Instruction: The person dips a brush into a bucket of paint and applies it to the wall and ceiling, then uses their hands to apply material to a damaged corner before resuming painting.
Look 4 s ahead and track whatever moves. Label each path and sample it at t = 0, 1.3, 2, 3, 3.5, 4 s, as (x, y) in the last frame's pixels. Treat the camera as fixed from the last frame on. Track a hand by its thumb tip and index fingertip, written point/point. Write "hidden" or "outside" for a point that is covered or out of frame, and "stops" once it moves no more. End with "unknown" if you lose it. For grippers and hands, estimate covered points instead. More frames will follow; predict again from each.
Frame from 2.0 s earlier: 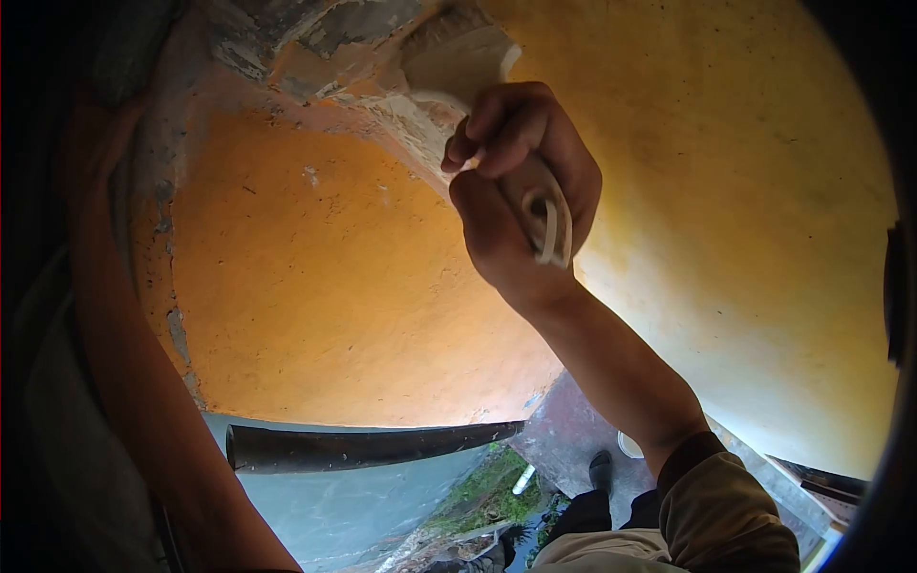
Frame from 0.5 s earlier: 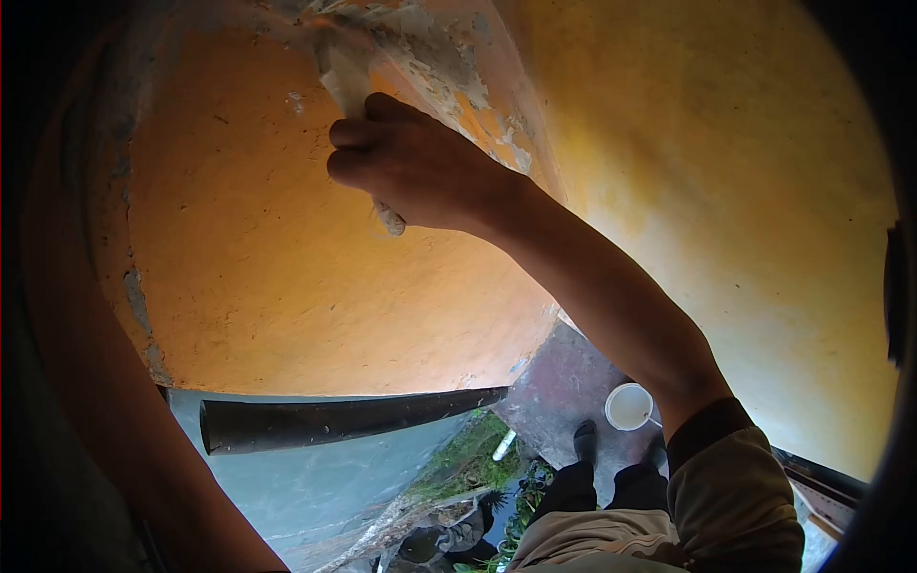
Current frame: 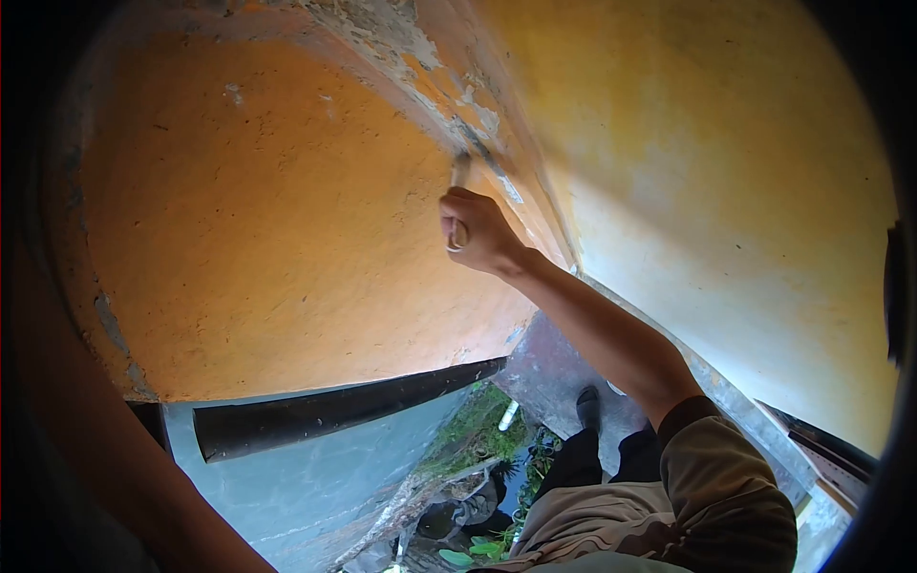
white paintbrush: (458, 183) (516, 230) (500, 212) (553, 232) (573, 240) (462, 1)
right hand: (448, 235)/(451, 226) (526, 269)/(527, 263) (514, 255)/(516, 250) unknown

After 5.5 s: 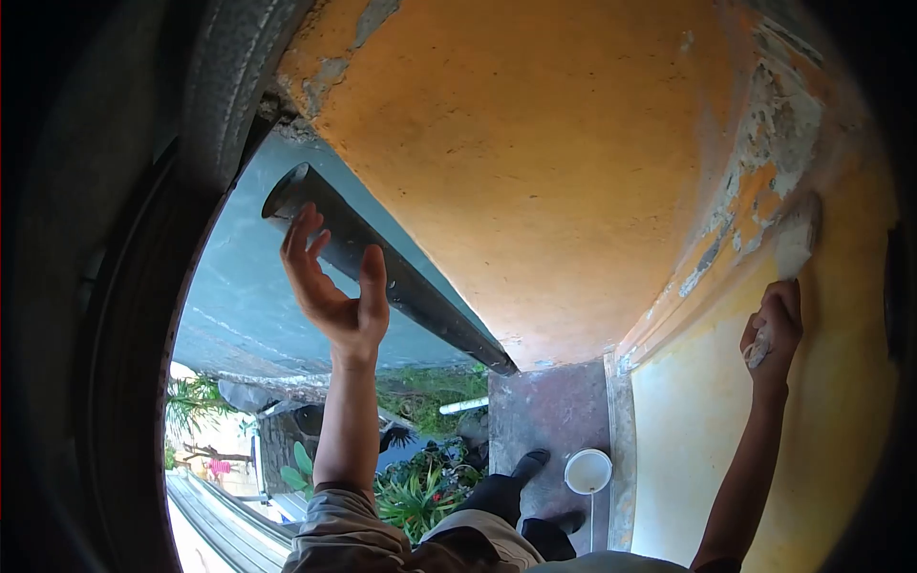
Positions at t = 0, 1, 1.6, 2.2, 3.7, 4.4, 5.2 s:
white paintbrush: (788, 265) (744, 305) (677, 359) (672, 358) (667, 292) (650, 317) (638, 335)
left hand: (376, 243)/(316, 205) outside (612, 408)/(614, 390) (614, 424)/(619, 406) (592, 418)/(597, 401) (569, 426)/(572, 413) (564, 432)/(571, 421)
right hand: (758, 323)/(768, 327) (711, 360)/(724, 359) (660, 393)/(663, 392) (651, 386)/(654, 385) (641, 325)/(643, 321) (622, 346)/(624, 343) (612, 347)/(613, 343)

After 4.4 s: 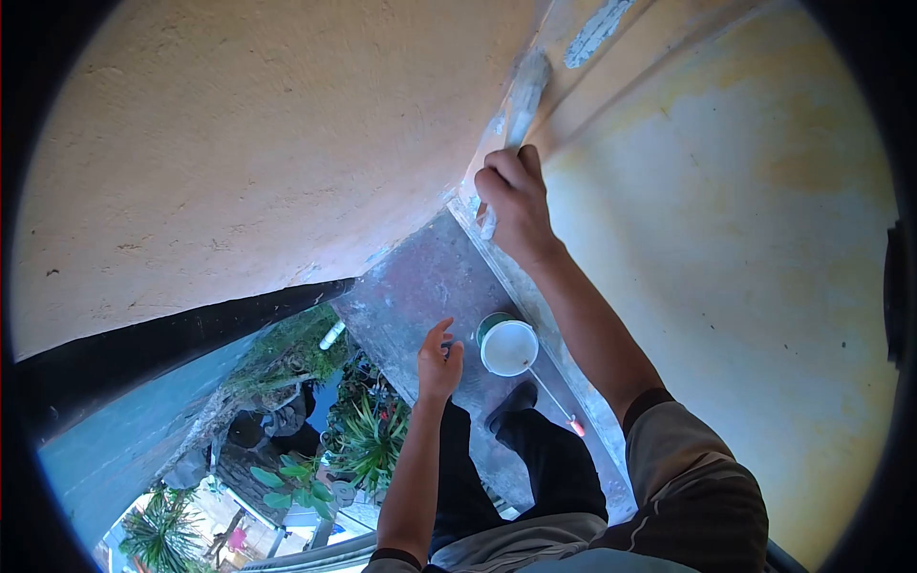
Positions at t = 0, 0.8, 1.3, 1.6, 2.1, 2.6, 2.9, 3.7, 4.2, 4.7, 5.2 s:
white paintbrush: (517, 126) (500, 166) (572, 56) outside (609, 17) (517, 150) (478, 196) (469, 209) (521, 305) (511, 348) (513, 344)
left hand: (458, 345)/(451, 323) (458, 360)/(457, 336) (470, 347)/(473, 319) (457, 357)/(459, 330) (457, 363)/(462, 335) (456, 371)/(460, 349) (445, 395)/(447, 376) (452, 390)/(454, 372) (462, 382)/(463, 363) (488, 411)/(489, 394) (489, 415)/(491, 398)
right hand: (483, 200)/(485, 194) (462, 205)/(460, 198) (495, 131)/(490, 121) (583, 26)/outside (495, 95)/(499, 73) (483, 207)/(478, 202) (468, 236)/(467, 232) (464, 237)/(463, 235) (510, 333)/(521, 328) (508, 367)/(509, 360) (511, 352)/(513, 348)

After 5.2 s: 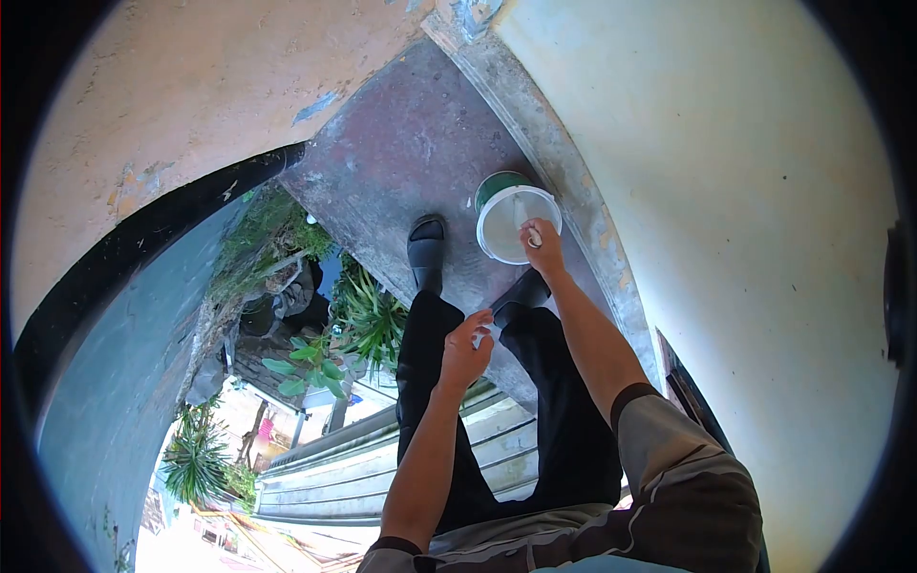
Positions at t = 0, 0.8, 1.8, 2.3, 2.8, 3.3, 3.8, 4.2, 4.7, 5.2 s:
white paintbrush: (526, 222) (511, 217) (521, 214) (542, 233) (555, 233) (540, 223) (548, 237) (562, 249) (697, 359) hidden
left hand: (485, 338)/(488, 312) (487, 341)/(490, 316) (490, 343)/(494, 317) (486, 346)/(491, 319) (486, 347)/(491, 320) (488, 346)/(492, 319) (482, 347)/(486, 319) (472, 355)/(477, 326) (459, 425)/(465, 382) unknown
right hand: (522, 233)/(525, 228) (513, 233)/(511, 216) (534, 220)/(529, 219) (559, 241)/(553, 240) (543, 255)/(552, 241) (533, 242)/(541, 230) (540, 260)/(548, 244) (567, 267)/(575, 251) (732, 396)/(721, 376) unknown

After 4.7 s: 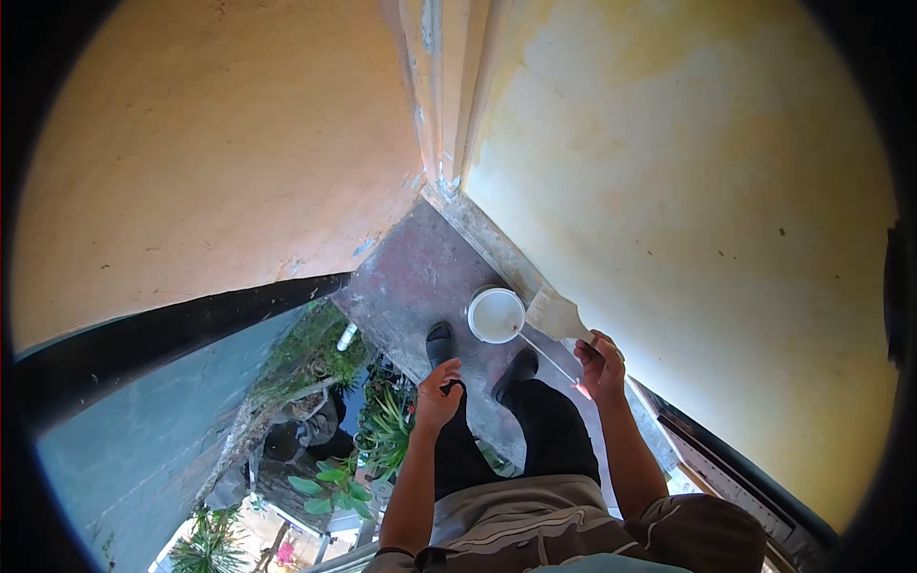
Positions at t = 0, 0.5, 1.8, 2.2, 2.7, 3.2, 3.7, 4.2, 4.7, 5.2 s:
white paintbrush: (570, 325) (862, 195) hidden hidden hidden hidden hidden hidden hidden hidden
left hand: (455, 386)/(456, 360) (383, 355)/(372, 326) (377, 364)/(359, 324) unknown
right hand: (606, 340)/(594, 331) (875, 352)/(888, 265) unknown

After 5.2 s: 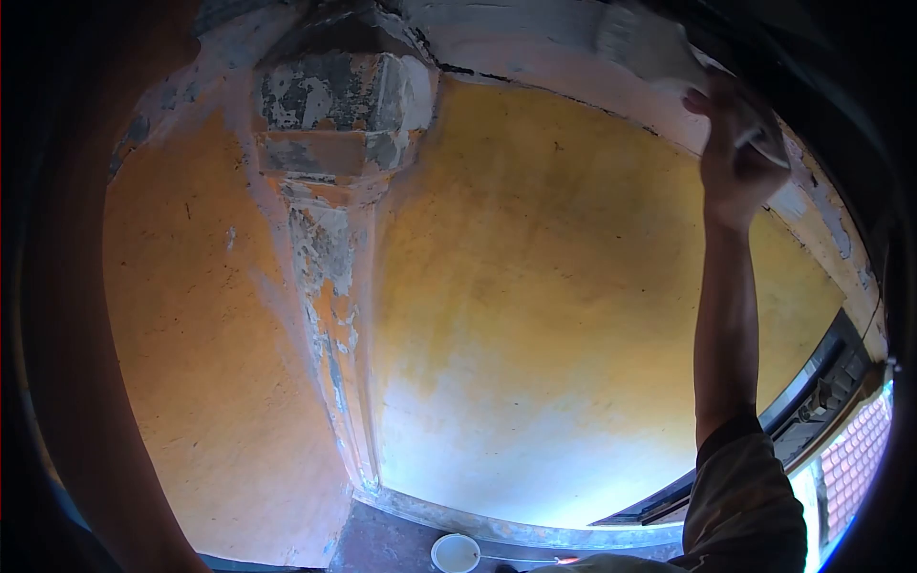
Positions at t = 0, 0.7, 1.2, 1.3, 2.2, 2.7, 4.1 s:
white paintbrush: (685, 69) (532, 57) (816, 215) (785, 172) (523, 66) (446, 46) (305, 64)
left hand: (179, 48)/outside (182, 43)/outside (176, 45)/outside (175, 45)/outside (185, 29)/outside (168, 35)/outside (177, 38)/outside
right hand: (710, 88)/(710, 76) (525, 70)/(521, 58) (815, 236)/(819, 225) (773, 189)/(777, 177) (543, 76)/(550, 61) (475, 64)/(472, 42) (311, 132)/(324, 122)

